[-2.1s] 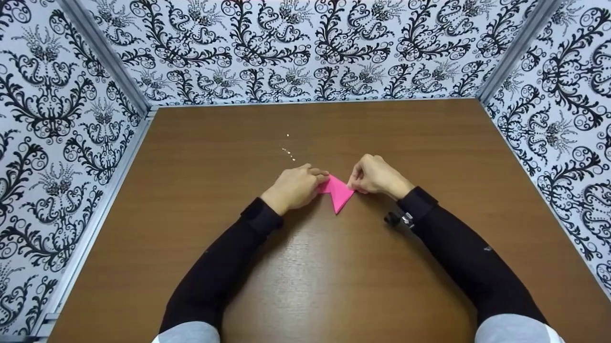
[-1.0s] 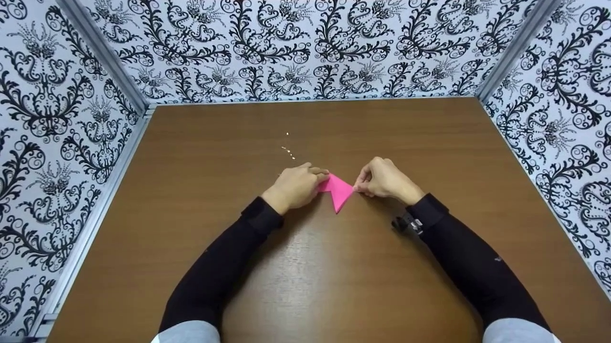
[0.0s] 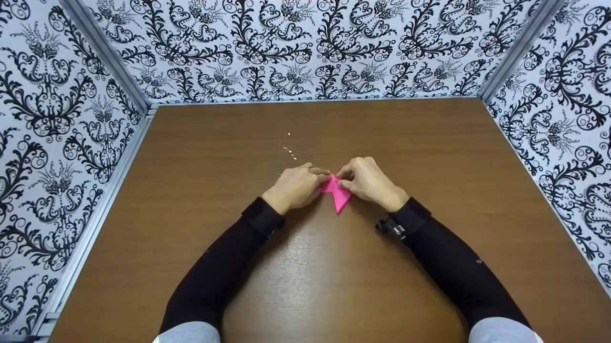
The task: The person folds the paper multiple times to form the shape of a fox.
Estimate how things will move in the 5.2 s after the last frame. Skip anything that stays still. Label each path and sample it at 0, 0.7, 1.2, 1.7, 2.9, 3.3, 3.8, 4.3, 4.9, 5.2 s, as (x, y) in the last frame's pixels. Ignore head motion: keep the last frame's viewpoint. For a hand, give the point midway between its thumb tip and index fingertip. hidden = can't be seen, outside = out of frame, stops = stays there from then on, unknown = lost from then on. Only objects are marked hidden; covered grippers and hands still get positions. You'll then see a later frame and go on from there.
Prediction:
pink origami paper: (336, 191) (334, 190) (328, 185) (323, 186) (324, 185) (325, 185) (324, 184) (324, 184) (327, 186) (330, 187)
left hand: (328, 187) (327, 187) (316, 182) (291, 174) (290, 180) (290, 180) (293, 176) (295, 176) (308, 184) (316, 191)

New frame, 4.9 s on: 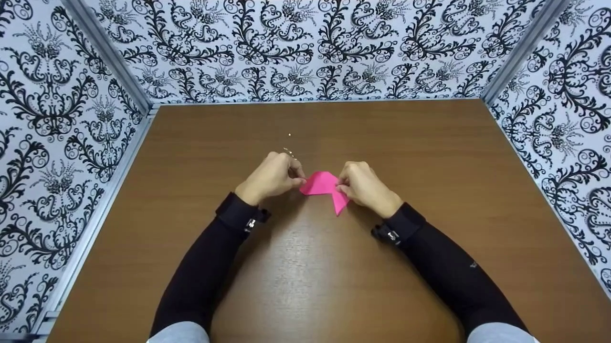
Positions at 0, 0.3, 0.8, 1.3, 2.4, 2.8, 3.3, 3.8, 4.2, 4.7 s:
left hand: (307, 185) (316, 192) (323, 200) (327, 203) (333, 208) stops

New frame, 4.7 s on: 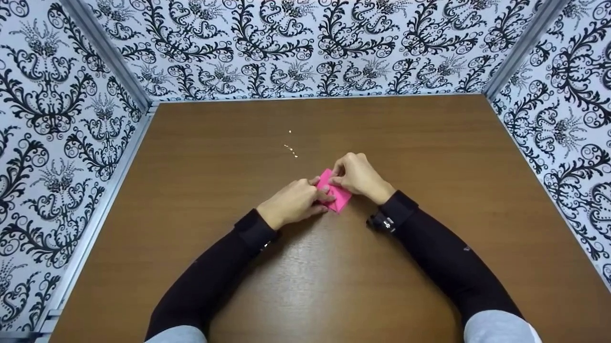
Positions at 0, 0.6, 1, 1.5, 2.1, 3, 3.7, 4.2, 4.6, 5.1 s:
left hand: (334, 208) (327, 197) (323, 182) (325, 178) (323, 181) (313, 193) (306, 201) (306, 202) (308, 201) (320, 204)

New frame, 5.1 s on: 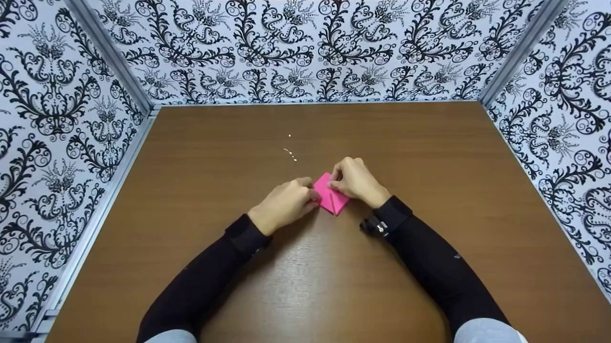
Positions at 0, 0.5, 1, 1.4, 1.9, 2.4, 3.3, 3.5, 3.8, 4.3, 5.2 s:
pink origami paper: (330, 194) (331, 193) (330, 193) (331, 193) (332, 192) (332, 192) (332, 193) (332, 193) (333, 192) (333, 191) (333, 178)
left hand: (319, 207) (331, 222) (333, 222) (333, 221) (333, 221) (334, 221) (334, 221) (334, 221) (334, 221) (333, 220) (323, 200)
right hand: (330, 186) (331, 187) (330, 187) (331, 186) (334, 180) (332, 174) (328, 175) (328, 174) (329, 174) (329, 173) (334, 159)

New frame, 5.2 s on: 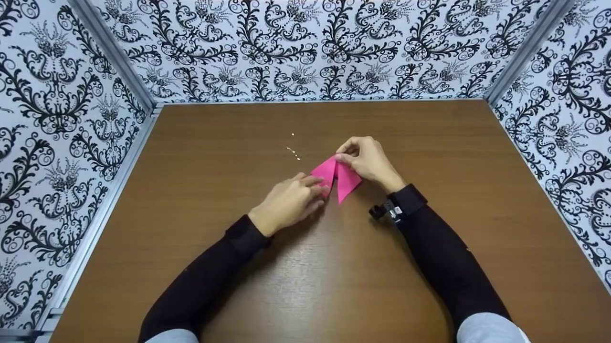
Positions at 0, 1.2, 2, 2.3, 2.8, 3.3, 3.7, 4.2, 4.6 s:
pink origami paper: (337, 177) (331, 152) (322, 152) (324, 154) (326, 169) (325, 178) stops
left hand: (327, 200) (304, 172) (297, 167) (296, 165) (298, 166) (303, 172) (309, 176) (320, 182) (320, 198)
right hand: (338, 158) (341, 141) (333, 152) (336, 157) (334, 183) (333, 199) (334, 199) (340, 186) (343, 182)

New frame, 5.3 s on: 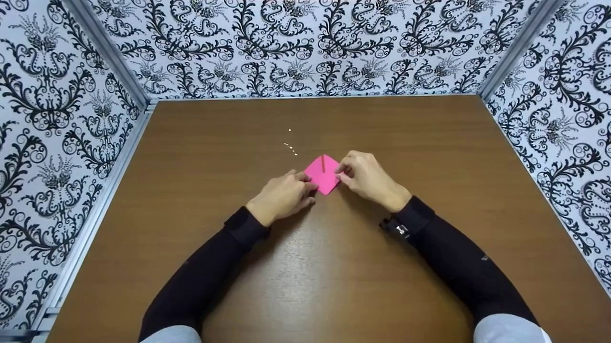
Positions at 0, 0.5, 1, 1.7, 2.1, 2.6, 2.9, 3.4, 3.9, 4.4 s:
right hand: (339, 177) (338, 180) (335, 186) (329, 191) (332, 189) (344, 176) (349, 170) (349, 169) (346, 166) (333, 186)

